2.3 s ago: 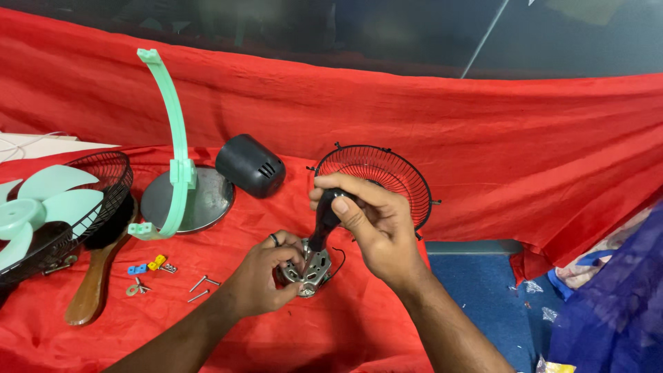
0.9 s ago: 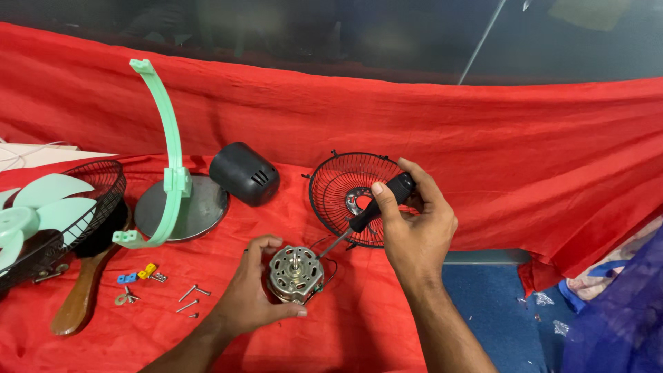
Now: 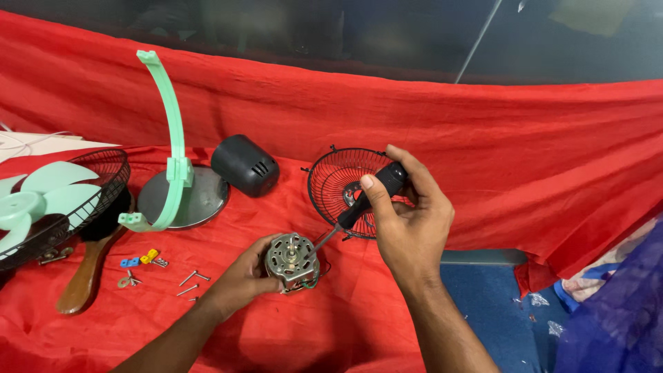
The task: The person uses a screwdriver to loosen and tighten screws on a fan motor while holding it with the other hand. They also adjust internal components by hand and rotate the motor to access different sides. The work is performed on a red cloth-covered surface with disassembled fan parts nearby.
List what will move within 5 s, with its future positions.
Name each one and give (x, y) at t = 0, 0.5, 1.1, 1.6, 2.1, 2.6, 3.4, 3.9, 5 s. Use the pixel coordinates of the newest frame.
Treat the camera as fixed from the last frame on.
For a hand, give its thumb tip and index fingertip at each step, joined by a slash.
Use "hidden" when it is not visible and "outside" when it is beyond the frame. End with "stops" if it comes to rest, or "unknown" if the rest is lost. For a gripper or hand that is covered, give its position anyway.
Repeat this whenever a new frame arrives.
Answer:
black-handled screwdriver: (353, 212) (283, 197) (273, 203) (265, 202) (272, 200) (276, 204) stops
metal fan motor: (293, 262) (293, 266) (293, 269) (294, 269) (295, 269) (298, 267) (295, 270) stops
left hand: (281, 286)/(289, 240) (290, 269)/(286, 256) (290, 275)/(289, 262) (292, 264)/(292, 260) (292, 265)/(289, 254) (293, 263)/(290, 256) (290, 265)/(288, 256) stops
right hand: (366, 178)/(389, 146) (271, 180)/(281, 135) (260, 190)/(265, 148) (246, 179)/(251, 149) (254, 180)/(251, 145) (272, 190)/(257, 165) (267, 181)/(267, 158) (271, 185)/(262, 160) (291, 167)/(267, 161)

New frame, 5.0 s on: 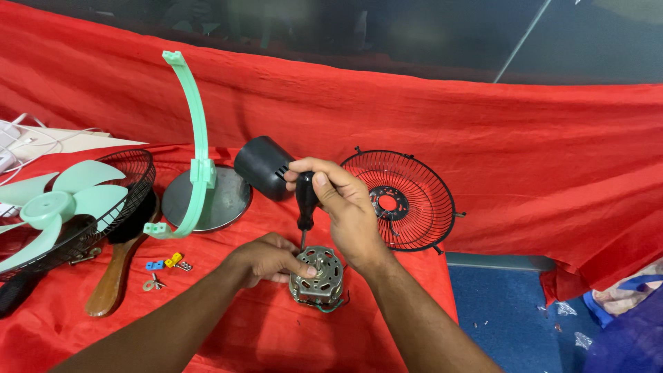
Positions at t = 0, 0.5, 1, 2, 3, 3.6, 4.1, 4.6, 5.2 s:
black-handled screwdriver: (306, 213) (302, 223) (302, 225) (304, 222) (299, 226) (297, 229) (304, 222) stops
left hand: (314, 272)/(309, 262) (317, 276)/(304, 265) (318, 275)/(304, 271) (316, 281)/(301, 271) (318, 281)/(312, 255) (318, 289)/(317, 248) (319, 284)/(303, 264) stops
right hand: (317, 172)/(293, 166) (288, 197)/(283, 182) (288, 192)/(286, 187) (295, 186)/(287, 178) (284, 193)/(276, 181) (278, 194)/(279, 186) (302, 182)/(289, 185) (295, 184)/(287, 177) (295, 179)/(289, 174)

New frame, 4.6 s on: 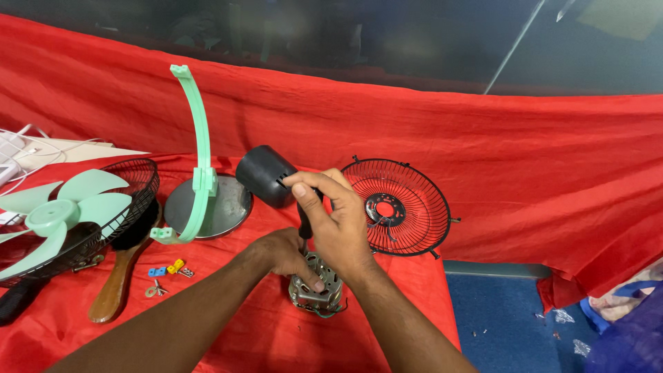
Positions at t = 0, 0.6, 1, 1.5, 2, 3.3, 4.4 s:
right hand: (297, 188)/(290, 182) (297, 184)/(291, 179) (307, 179)/(299, 180) (308, 184)/(291, 184) (286, 189)/(282, 184) (277, 190)/(281, 182) (309, 183)/(289, 186)

